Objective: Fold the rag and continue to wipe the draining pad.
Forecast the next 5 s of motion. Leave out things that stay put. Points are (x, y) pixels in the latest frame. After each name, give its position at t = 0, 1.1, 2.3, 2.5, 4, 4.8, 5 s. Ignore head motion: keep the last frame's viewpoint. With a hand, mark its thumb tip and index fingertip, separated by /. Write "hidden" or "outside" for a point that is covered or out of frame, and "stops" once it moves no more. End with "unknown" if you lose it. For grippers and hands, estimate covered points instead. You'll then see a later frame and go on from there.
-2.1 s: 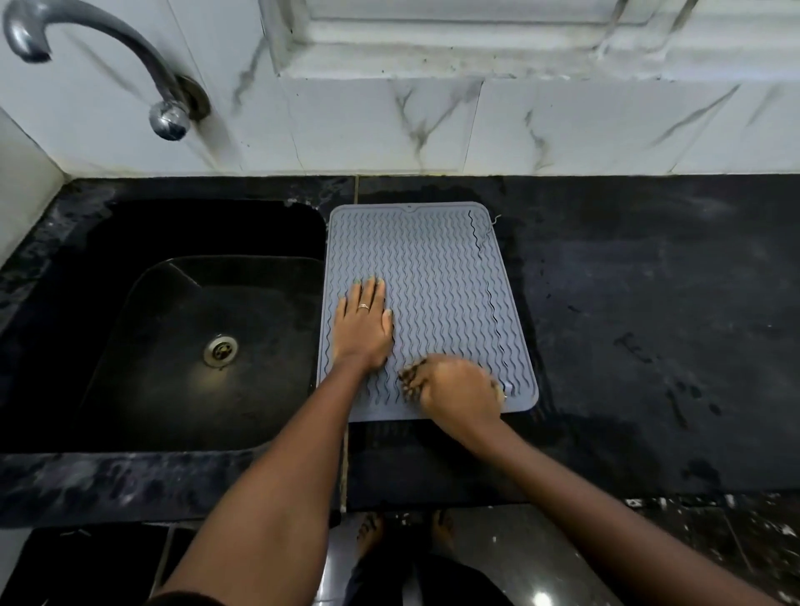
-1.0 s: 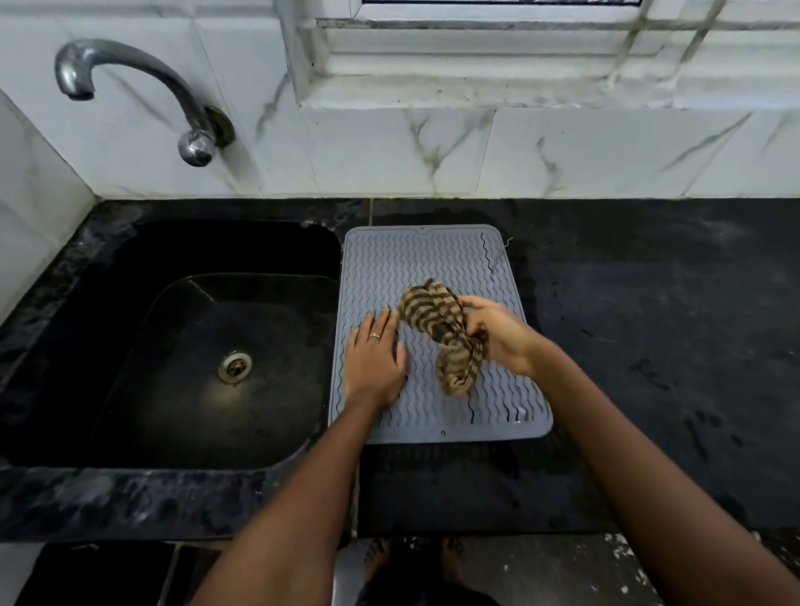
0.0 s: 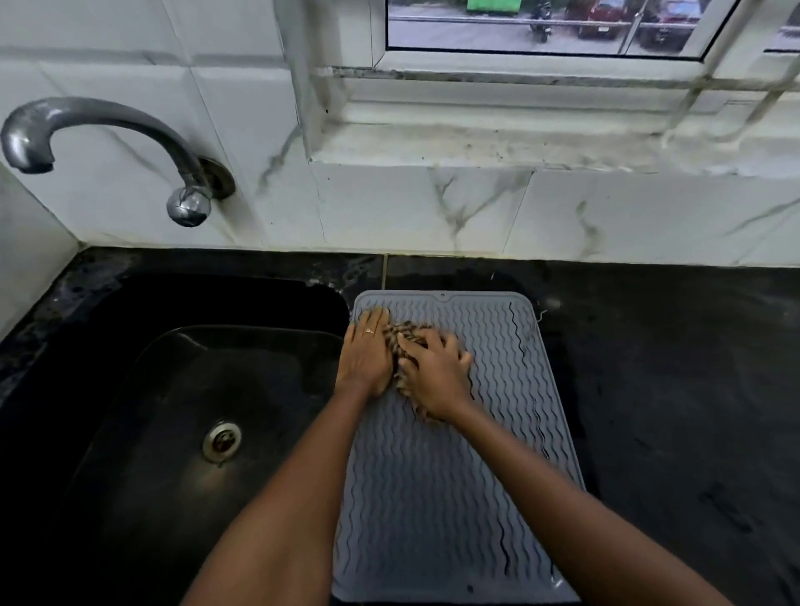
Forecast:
brown checkered rag: (408, 350) (441, 276) (401, 315) (394, 318) (412, 450) (408, 464) (411, 392)
left hand: (388, 334)/(381, 304) (391, 336)/(379, 298) (370, 300)/(368, 301) (366, 302)/(368, 299) (377, 368)/(376, 329) (384, 405)/(380, 366) (384, 412)/(377, 376)
right hand: (401, 358)/(399, 343) (444, 287)/(446, 277) (398, 317)/(384, 290) (403, 335)/(392, 312) (416, 472)/(412, 453) (425, 444)/(413, 461) (412, 398)/(412, 378)

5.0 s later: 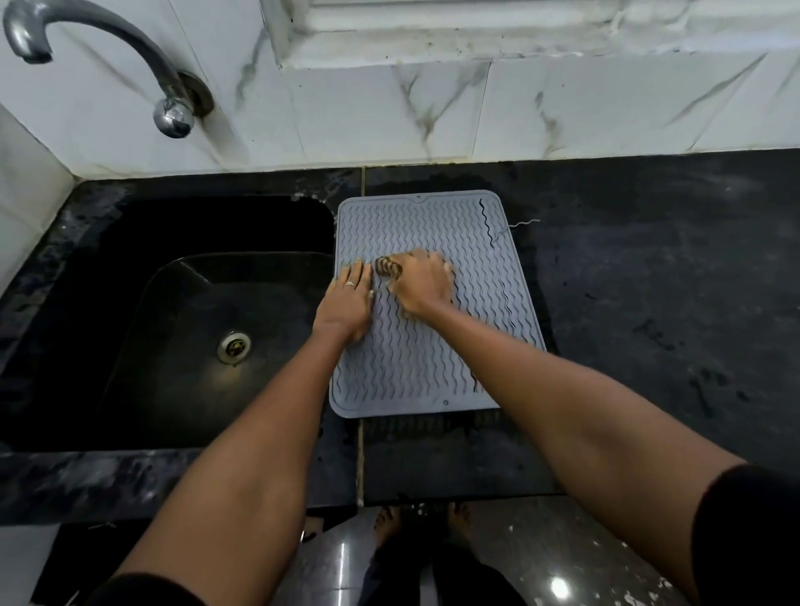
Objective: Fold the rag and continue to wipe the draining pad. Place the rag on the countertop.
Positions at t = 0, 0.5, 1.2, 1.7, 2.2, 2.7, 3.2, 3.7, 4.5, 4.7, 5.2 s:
brown checkered rag: (391, 269) (400, 351) (435, 365) (421, 256) (403, 249) (435, 225) (429, 269) (437, 245) (438, 249) (432, 243) (392, 189)
left hand: (370, 287)/(362, 261) (370, 296)/(361, 267) (390, 296)/(370, 276) (402, 211)/(412, 227) (382, 197)/(408, 199) (405, 215)/(417, 197) (417, 241)/(421, 252) (407, 223)/(410, 233) (403, 237)/(396, 222) (405, 217)/(409, 220) (351, 175)/(373, 195)
right hand: (392, 272)/(392, 259) (404, 334)/(393, 331) (431, 337)/(410, 338) (413, 229)/(407, 203) (418, 230)/(420, 231) (443, 170)/(447, 172) (447, 254)/(449, 218) (450, 217)/(451, 166) (455, 246)/(445, 235) (458, 225)/(453, 209) (386, 198)/(398, 168)

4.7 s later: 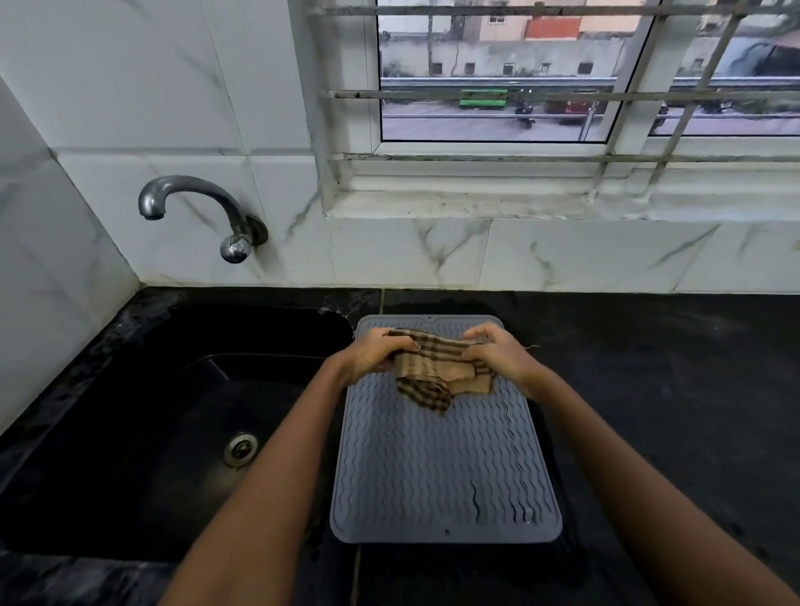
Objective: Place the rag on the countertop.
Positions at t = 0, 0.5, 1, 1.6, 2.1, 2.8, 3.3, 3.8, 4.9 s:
brown checkered rag: (438, 367) (405, 316) (374, 334) (369, 331) (366, 343) (369, 378) (369, 412) (371, 507) (433, 414)
left hand: (415, 343)/(418, 345) (371, 302)/(388, 318) (349, 298)/(362, 317) (342, 291)/(356, 315) (341, 304)/(361, 328) (344, 308)/(358, 332) (356, 319)/(368, 340) (370, 345)/(380, 358) (414, 348)/(426, 380)
right hand: (461, 353)/(458, 338) (400, 324)/(411, 299) (378, 334)/(371, 315) (369, 331)/(366, 317) (366, 347)/(371, 333) (364, 368)/(367, 355) (365, 390)/(365, 382) (359, 494)/(365, 478) (437, 399)/(423, 383)

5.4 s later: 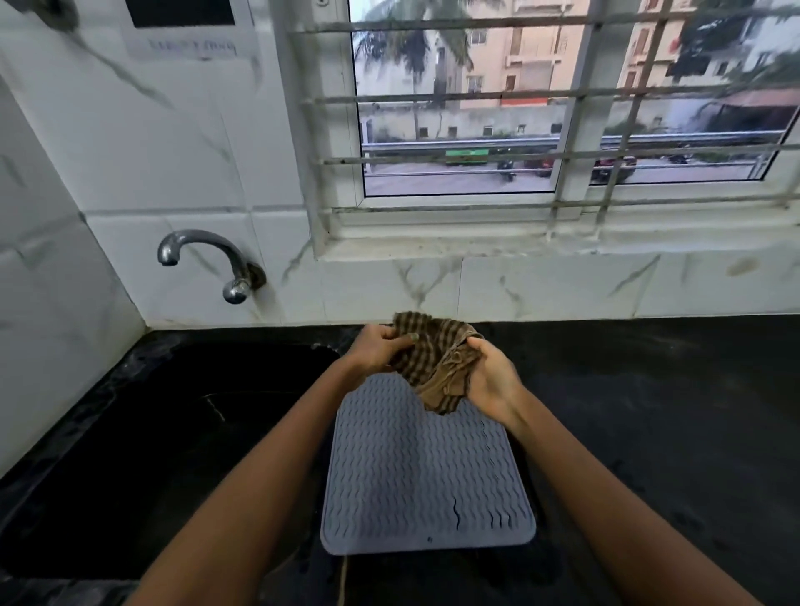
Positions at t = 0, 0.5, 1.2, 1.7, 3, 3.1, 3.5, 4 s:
brown checkered rag: (435, 359) (417, 336) (412, 318) (407, 331) (425, 288) (440, 309) (547, 488) outside
left hand: (417, 336)/(416, 345) (443, 300)/(424, 308) (413, 290)/(411, 263) (400, 276)/(399, 262) (412, 243)/(415, 241) (425, 263)/(421, 263) (513, 437)/(508, 443) (587, 605)/(567, 535)
right hand: (467, 341)/(446, 340) (450, 311)/(448, 266) (417, 272)/(418, 274) (397, 291)/(395, 287) (454, 257)/(451, 250) (466, 276)/(463, 269) (587, 454)/(577, 455) (620, 576)/(597, 538)

